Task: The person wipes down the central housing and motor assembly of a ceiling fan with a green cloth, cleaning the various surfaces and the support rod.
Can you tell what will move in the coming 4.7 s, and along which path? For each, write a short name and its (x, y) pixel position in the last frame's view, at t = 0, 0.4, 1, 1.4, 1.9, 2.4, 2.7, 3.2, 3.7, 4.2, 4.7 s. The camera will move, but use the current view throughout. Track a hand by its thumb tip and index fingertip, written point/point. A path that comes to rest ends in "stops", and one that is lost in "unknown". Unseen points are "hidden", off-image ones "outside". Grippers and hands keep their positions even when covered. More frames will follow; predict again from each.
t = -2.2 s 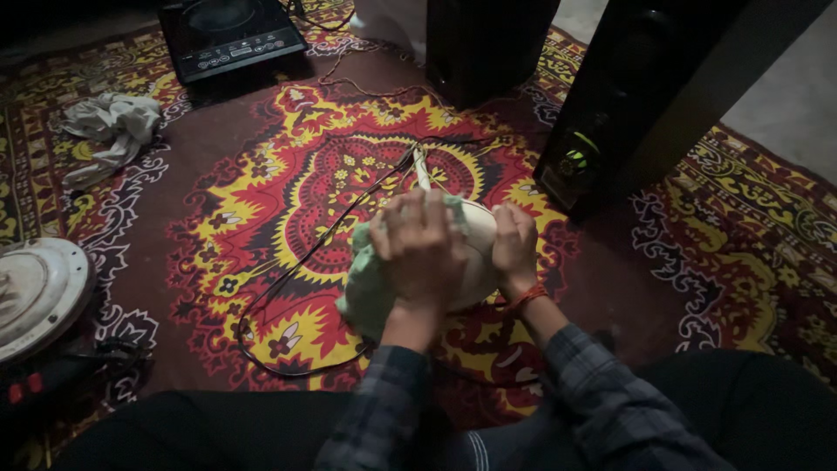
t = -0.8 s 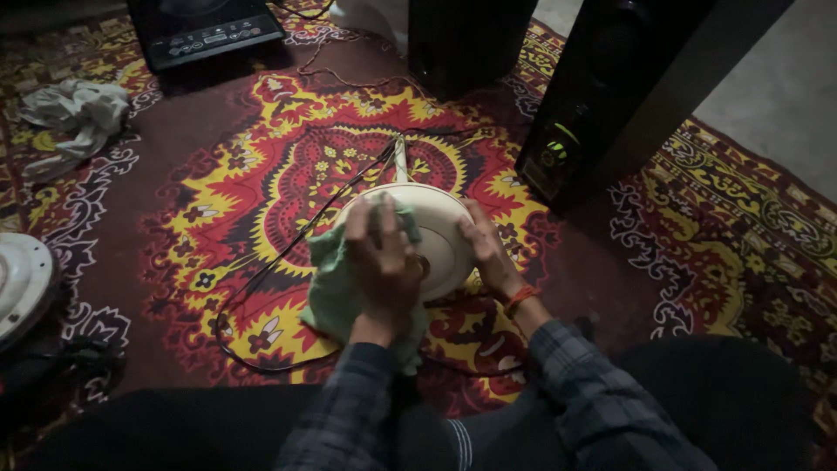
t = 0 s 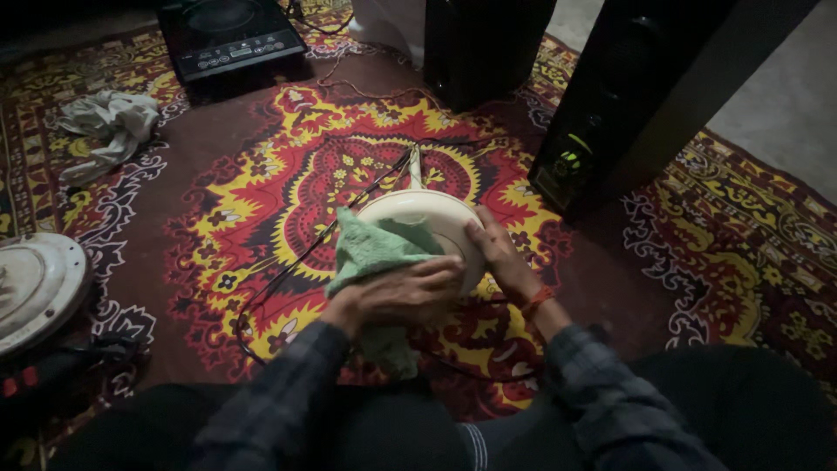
cream ceiling fan motor with rod and cord: (421, 242) (417, 245) (418, 248) (422, 245) (449, 249) (442, 237) (447, 236) (442, 233) (439, 234) (443, 236) (438, 230)
green cloth: (377, 259) (368, 274) (374, 287) (379, 292) (382, 277) (381, 210) (394, 221) (393, 257) (431, 292) (458, 304) (465, 293)
left hand: (425, 307)/(451, 297) (418, 249)/(423, 235) (392, 237)/(378, 231) (370, 244)/(348, 231) (425, 229)/(410, 207) (473, 212)/(471, 187) (468, 256)/(486, 240) (429, 227)/(421, 219) (397, 248)/(385, 249) (431, 284)/(394, 245) (438, 280)/(412, 276)
right hand: (468, 222)/(456, 219) (461, 221)/(449, 218) (474, 223)/(459, 223) (479, 221)/(464, 223) (475, 226)/(484, 199) (506, 223)/(495, 235) (517, 221)/(491, 225) (521, 220)/(487, 228) (522, 223)/(492, 228) (523, 224)/(494, 237) (517, 220)/(498, 222)

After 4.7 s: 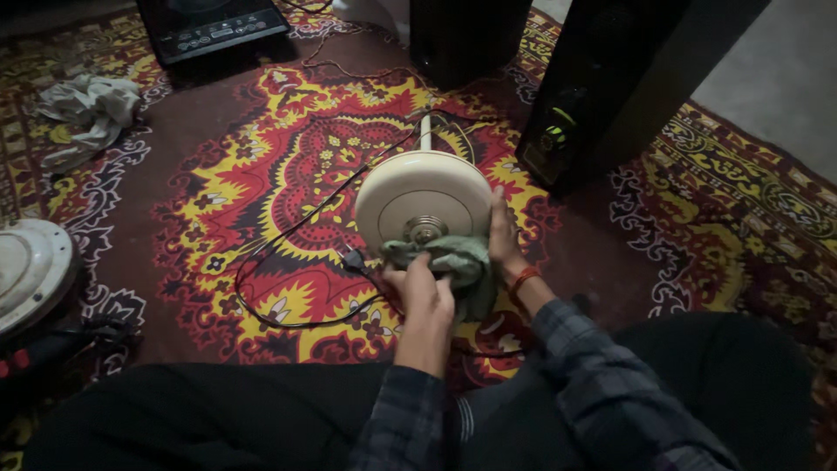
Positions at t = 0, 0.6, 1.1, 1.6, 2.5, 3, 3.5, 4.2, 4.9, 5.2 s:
cream ceiling fan motor with rod and cord: (425, 205) (423, 211) (420, 208) (423, 207) (420, 206) (419, 207) (418, 205) (409, 218) (407, 265) (387, 269)
green cloth: (451, 264) (457, 240) (452, 240) (434, 241) (452, 306) (477, 318) (472, 273) stops
left hand: (425, 253)/(400, 251) (435, 231)/(405, 242) (465, 218)/(480, 191) (405, 221)/(412, 191) (428, 280)/(412, 279) (513, 299)/(506, 254) (422, 195)/(420, 193) (407, 193)/(377, 189) (389, 264)/(373, 223) (345, 235)/(341, 218)
right hand: (502, 192)/(485, 196) (493, 187)/(471, 196) (504, 199)/(486, 204) (498, 188)/(476, 200) (496, 186)/(471, 199) (482, 178)/(484, 194) (439, 217)/(453, 167) (426, 221)/(425, 204) (410, 195)/(407, 189) (380, 206)/(382, 194)

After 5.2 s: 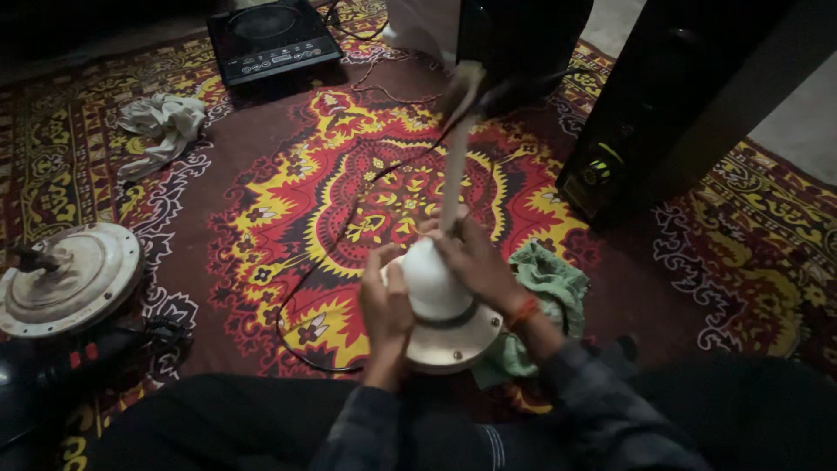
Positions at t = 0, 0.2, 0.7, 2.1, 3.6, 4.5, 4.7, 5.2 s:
left hand: (399, 260)/(396, 242) (420, 254)/(419, 244) (457, 299)/(422, 240) (383, 289)/(383, 295) (385, 286)/(382, 290) (384, 285)/(399, 300) (384, 282)/(400, 296) (388, 279)/(386, 279)
right hand: (435, 233)/(436, 221) (430, 234)/(433, 227) (434, 243)/(438, 240) (449, 242)/(439, 241) (450, 242)/(444, 242) (452, 318)/(456, 256) (465, 331)/(469, 267) (461, 323)/(459, 272)

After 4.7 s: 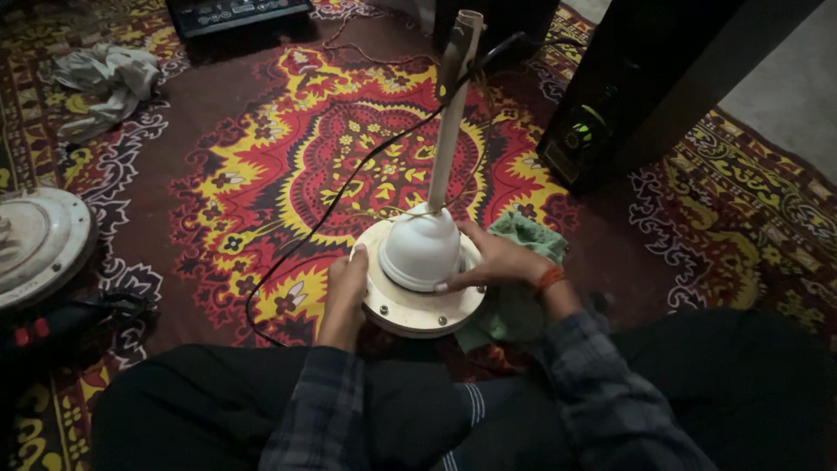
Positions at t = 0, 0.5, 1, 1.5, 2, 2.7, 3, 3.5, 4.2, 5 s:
cream ceiling fan motor with rod and cord: (421, 260) (423, 256) (360, 208) (243, 190) (204, 182) (180, 174) (178, 174) (169, 179) (169, 172) (169, 166)
left hand: (360, 246)/(377, 259) (364, 242)/(362, 242) (302, 202)/(297, 198) (182, 185)/(175, 189) (146, 188)/(140, 192) (130, 193)/(116, 195) (127, 196)/(118, 193) (132, 203)/(123, 204) (188, 194)/(123, 205) (218, 200)/(155, 199)
right hand: (447, 290)/(448, 227) (442, 283)/(438, 233) (380, 243)/(380, 195) (262, 216)/(265, 169) (227, 207)/(216, 165) (220, 207)/(210, 143) (227, 216)/(222, 152) (208, 211)/(189, 157) (215, 201)/(194, 160) (214, 195)/(196, 165)

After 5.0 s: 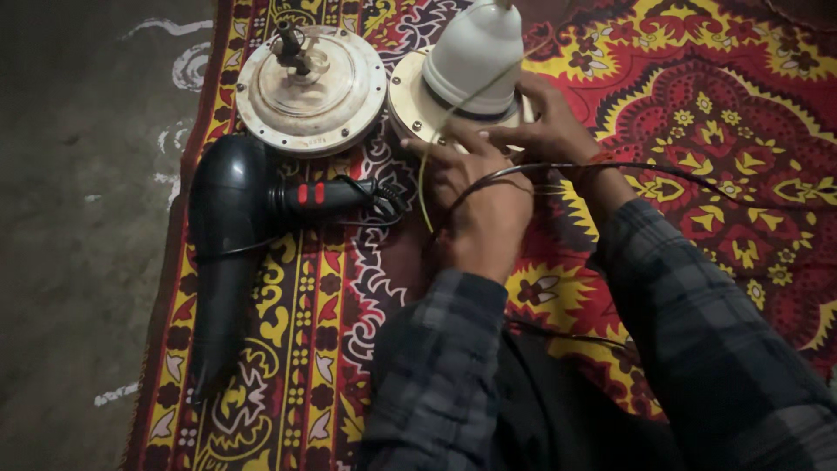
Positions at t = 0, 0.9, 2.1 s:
cream ceiling fan motor with rod and cord: (466, 79) (464, 94) (481, 109)
left hand: (496, 152)/(435, 120) (598, 238)/(638, 260) (593, 184)/(579, 127)
right hand: (487, 136)/(486, 83) (509, 138)/(569, 133) (626, 258)/(648, 233)

